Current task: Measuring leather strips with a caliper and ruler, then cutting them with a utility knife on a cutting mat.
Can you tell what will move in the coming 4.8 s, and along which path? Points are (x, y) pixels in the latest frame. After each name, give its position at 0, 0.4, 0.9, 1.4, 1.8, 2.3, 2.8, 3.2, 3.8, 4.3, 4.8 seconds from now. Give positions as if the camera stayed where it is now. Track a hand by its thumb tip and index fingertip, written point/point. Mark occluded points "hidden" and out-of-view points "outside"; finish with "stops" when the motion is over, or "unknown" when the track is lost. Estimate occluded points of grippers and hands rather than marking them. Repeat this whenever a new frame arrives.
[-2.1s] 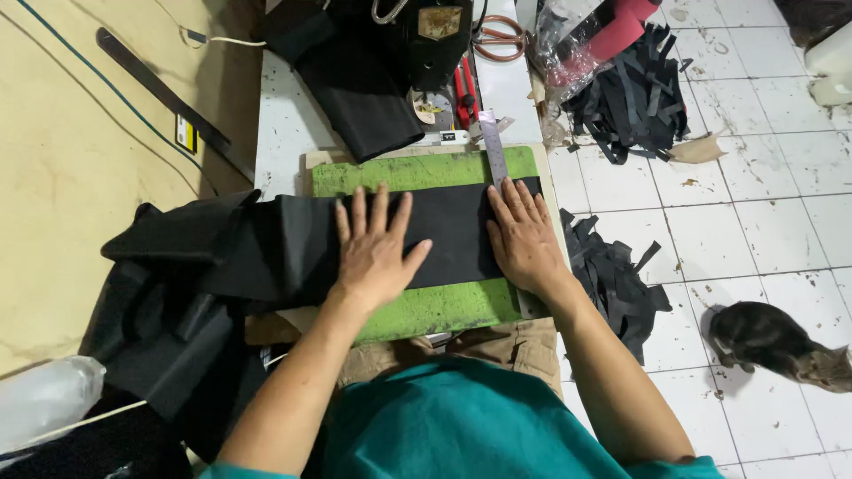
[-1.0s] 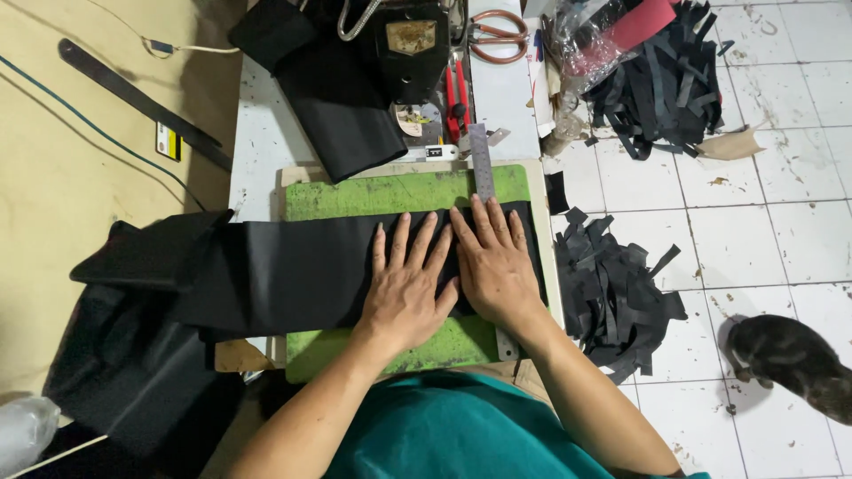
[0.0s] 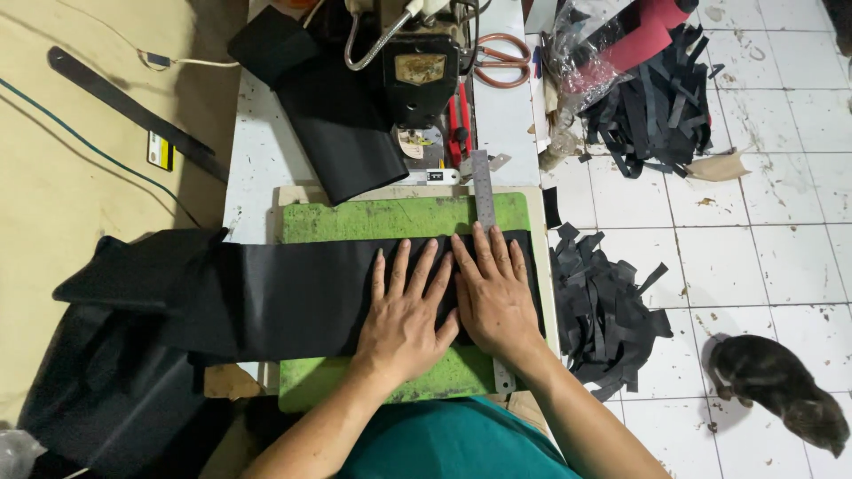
left hand: (453, 316)/(449, 257) (452, 316)/(448, 258) (452, 318)/(448, 260) (452, 318)/(448, 259) (452, 315)/(448, 259) (488, 270)/(485, 230) (488, 270)/(486, 231) (487, 270)/(486, 233) (486, 273)/(484, 234) (504, 286)/(493, 240) (509, 296)/(495, 243)
right hand: (460, 281)/(452, 238) (459, 280)/(452, 236) (460, 282)/(453, 237) (460, 282)/(453, 240) (459, 280)/(452, 238) (470, 288)/(459, 241) (471, 287)/(459, 242) (470, 289)/(459, 243) (472, 292)/(460, 249) (472, 291)/(462, 251) (471, 295)/(463, 255)

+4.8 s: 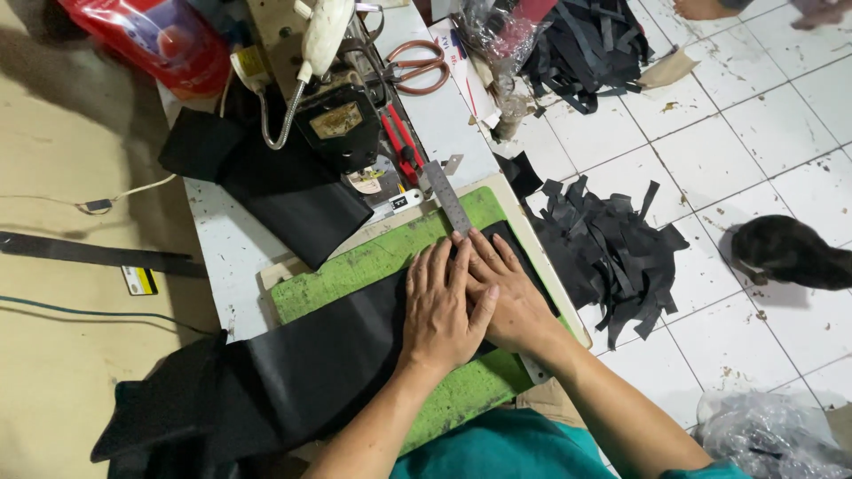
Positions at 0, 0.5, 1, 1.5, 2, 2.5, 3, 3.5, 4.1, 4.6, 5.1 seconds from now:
left hand: (498, 289)/(468, 240) (492, 286)/(464, 238) (467, 284)/(436, 242) (387, 356)/(367, 338) (350, 442)/(304, 448) (309, 444)/(281, 445) (310, 440)/(320, 442) (320, 447)/(324, 447) (300, 459)/(294, 455) (311, 446)/(299, 444) (318, 448)/(312, 453)
right hand: (465, 297)/(444, 261) (461, 298)/(439, 259) (457, 288)/(429, 250) (447, 267)/(424, 234) (442, 257)/(419, 222) (438, 257)/(417, 223) stops

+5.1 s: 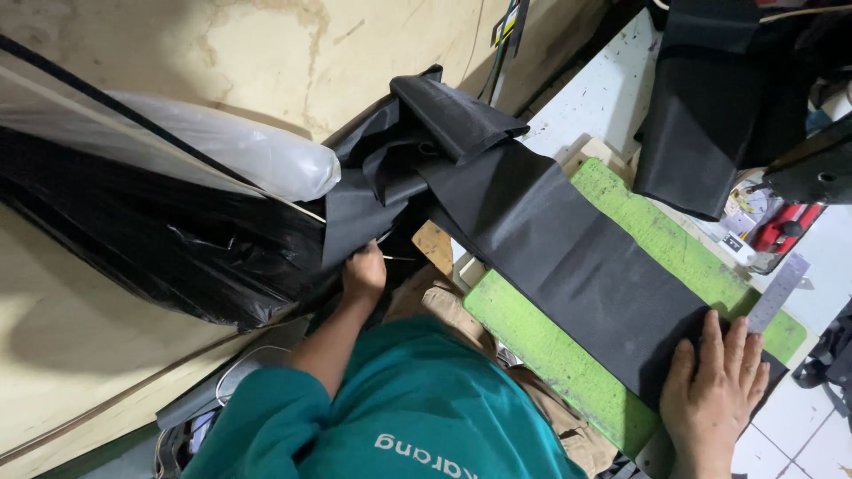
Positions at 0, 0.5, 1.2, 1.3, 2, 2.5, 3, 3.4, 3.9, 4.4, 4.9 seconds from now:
steel ruler: (771, 302) (771, 302) (771, 302) (771, 302) (771, 302) (771, 302) (771, 302) (771, 302) (771, 302) (756, 382) (799, 414)
beige rectangular panel with black edging: hidden hidden hidden hidden hidden hidden hidden hidden (394, 274) (636, 328) (631, 337)
left hand: (375, 257)/(367, 252) (378, 256)/(372, 234) (375, 255)/(377, 234) (374, 254)/(376, 236) (382, 244)/(383, 239) (388, 246)/(387, 239) (373, 249)/(375, 223) (376, 247)/(367, 231) (372, 286)/(371, 278) (613, 300)/(631, 286) (617, 296)/(641, 295)
right hand: (685, 347)/(714, 318) (684, 347)/(715, 318) (686, 351)/(718, 324) (686, 352)/(717, 325) (686, 356)/(716, 328) (688, 357)/(719, 329) (688, 357)/(720, 330) (688, 359)/(718, 332) (682, 362)/(715, 335) (691, 392)/(741, 391) (728, 429)/(731, 416)

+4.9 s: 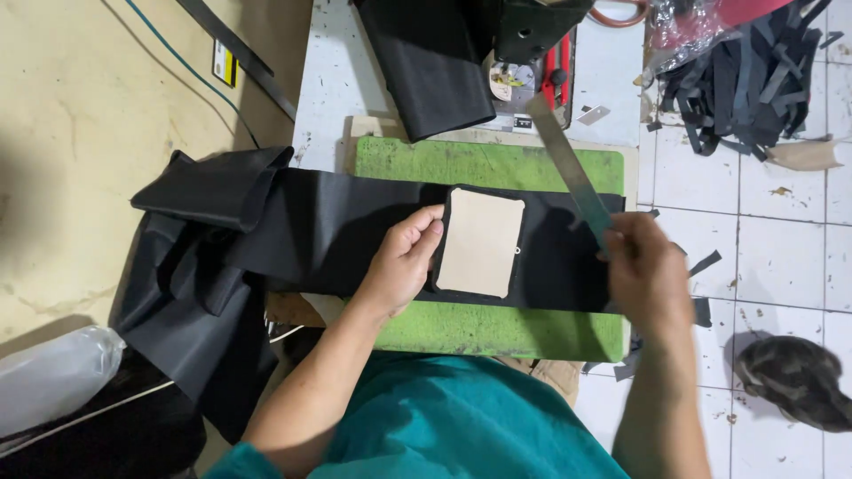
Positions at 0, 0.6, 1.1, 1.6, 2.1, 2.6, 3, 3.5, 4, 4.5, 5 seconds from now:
steel ruler: (596, 220) (573, 261) (583, 262) (592, 266) (588, 270) (583, 270) (580, 273) (609, 237) (549, 217) (531, 215) (528, 218)
beige rectangular panel with black edging: (479, 243) (488, 252) (484, 252) (485, 254) (489, 255) (493, 254) (491, 255) (491, 252) (467, 242) (299, 374) hidden
left hand: (442, 223)/(460, 204) (444, 232)/(465, 218) (446, 231)/(461, 213) (443, 233)/(457, 216) (426, 216)/(454, 212) (424, 212)/(460, 212) (429, 215)/(459, 213) (463, 256)/(465, 218) (435, 261)/(428, 245) (302, 405)/(291, 394) (298, 344)/(298, 345)
right hand: (610, 241)/(607, 227) (596, 265)/(589, 256) (589, 267)/(583, 261) (590, 269)/(584, 265) (585, 269)/(583, 267) (582, 270)/(584, 265) (584, 271)/(585, 268) (589, 260)/(612, 224) (567, 245)/(567, 217) (551, 246)/(551, 218) (548, 248)/(549, 221)

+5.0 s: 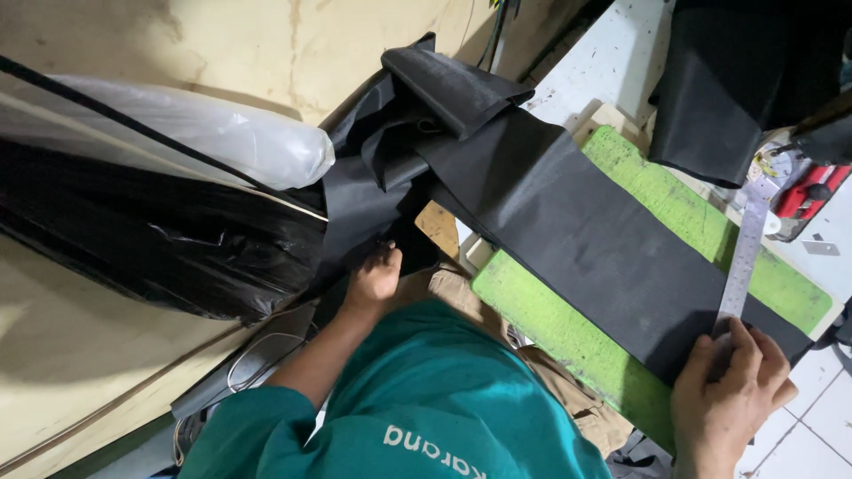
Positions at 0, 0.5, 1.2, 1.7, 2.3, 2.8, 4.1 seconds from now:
steel ruler: (729, 311) (727, 315) (735, 310) (739, 352) (739, 373) (734, 387) (734, 381)
red utility knife: (809, 192) (809, 192) (809, 192) (809, 192) (809, 192) (809, 192) (810, 406)
left hand: (388, 255)/(387, 255) (395, 242)/(389, 229) (384, 231)/(382, 234) (387, 254)/(381, 261) (713, 385)/(749, 353) (717, 399)/(744, 345) (655, 418)/(777, 352)
right hand: (706, 346)/(730, 326) (706, 348)/(730, 327) (712, 347)/(737, 326) (703, 372)/(740, 353) (698, 388)/(736, 369) (813, 277)/(848, 272) (785, 417)/(797, 392)

